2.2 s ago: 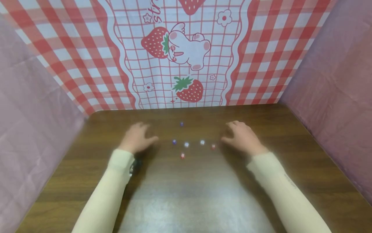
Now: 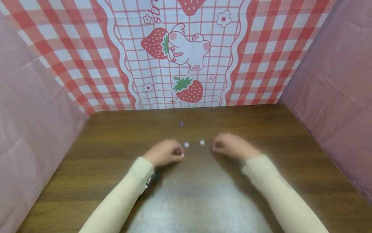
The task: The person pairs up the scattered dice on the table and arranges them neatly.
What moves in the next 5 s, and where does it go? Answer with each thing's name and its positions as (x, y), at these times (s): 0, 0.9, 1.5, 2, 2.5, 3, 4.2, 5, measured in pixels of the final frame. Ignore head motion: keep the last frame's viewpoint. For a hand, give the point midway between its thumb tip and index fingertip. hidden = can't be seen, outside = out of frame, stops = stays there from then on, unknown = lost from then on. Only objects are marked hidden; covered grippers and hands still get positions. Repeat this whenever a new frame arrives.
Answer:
red die: (183, 156) (182, 157) (183, 159) (182, 160) (182, 161) (183, 160) (186, 163) (186, 164)
red die: (213, 148) (215, 151) (215, 152) (215, 155) (214, 157) (214, 159) (213, 162) (213, 163)
left hand: (187, 157) (186, 159) (187, 161) (186, 162) (186, 162) (188, 162) (190, 165) (191, 164)
right hand: (217, 149) (219, 151) (219, 154) (219, 157) (219, 159) (219, 161) stops

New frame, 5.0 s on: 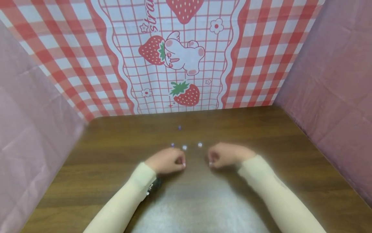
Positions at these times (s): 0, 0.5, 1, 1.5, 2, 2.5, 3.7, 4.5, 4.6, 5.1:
red die: (210, 164) (207, 165) (207, 165) (207, 164) (206, 165) (206, 166) (202, 167) stops
right hand: (215, 164) (211, 165) (212, 165) (212, 165) (211, 165) (210, 165) (207, 167) stops

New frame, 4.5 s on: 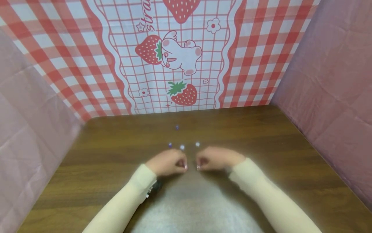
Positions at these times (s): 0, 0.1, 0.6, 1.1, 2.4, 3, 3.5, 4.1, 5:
left hand: (190, 169) (190, 169) (191, 169) (192, 170) (192, 171) (192, 172) (185, 151) (186, 145) (188, 149)
right hand: (203, 168) (203, 168) (202, 168) (199, 169) (198, 171) (198, 170) (206, 150) (200, 143) (198, 145)

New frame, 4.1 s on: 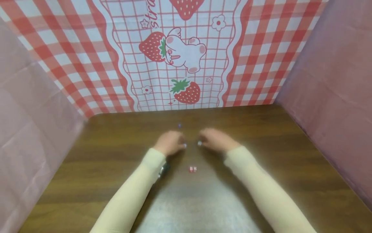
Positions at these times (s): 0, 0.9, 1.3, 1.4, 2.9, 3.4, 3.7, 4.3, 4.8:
left hand: (189, 143) (191, 148) (192, 148) (192, 148) (192, 148) (192, 149) stops
right hand: (203, 141) (201, 143) (201, 143) (201, 143) (204, 146) (204, 148) (204, 148) (203, 150) (202, 150)

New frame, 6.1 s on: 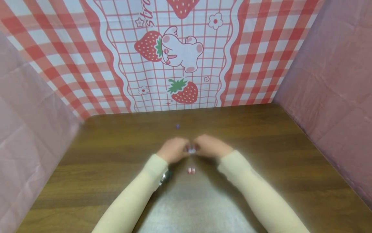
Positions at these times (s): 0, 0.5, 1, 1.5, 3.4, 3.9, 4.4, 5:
purple die: hidden hidden (170, 144) (170, 144) hidden hidden (180, 139) (182, 139)
purple die: (177, 126) (177, 126) (177, 126) (177, 126) (189, 130) (196, 134) (199, 137) (200, 138)
left hand: (194, 151) (191, 145) (169, 129) (174, 142) (174, 145) (181, 142) (185, 139) (187, 137)
right hand: (196, 151) (201, 149) (200, 134) (196, 132) (195, 133) (201, 137) stops

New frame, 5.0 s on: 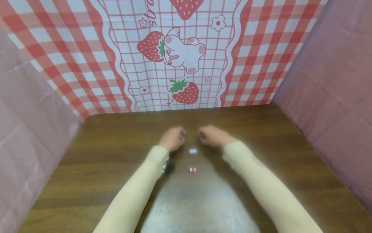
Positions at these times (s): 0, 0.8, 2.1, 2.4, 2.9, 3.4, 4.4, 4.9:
purple die: (183, 138) (183, 139) (188, 140) (188, 140) (189, 140) (189, 139) stops
left hand: (188, 137) (187, 139) (191, 140) (191, 141) (192, 140) (192, 140) (193, 140) (196, 139)

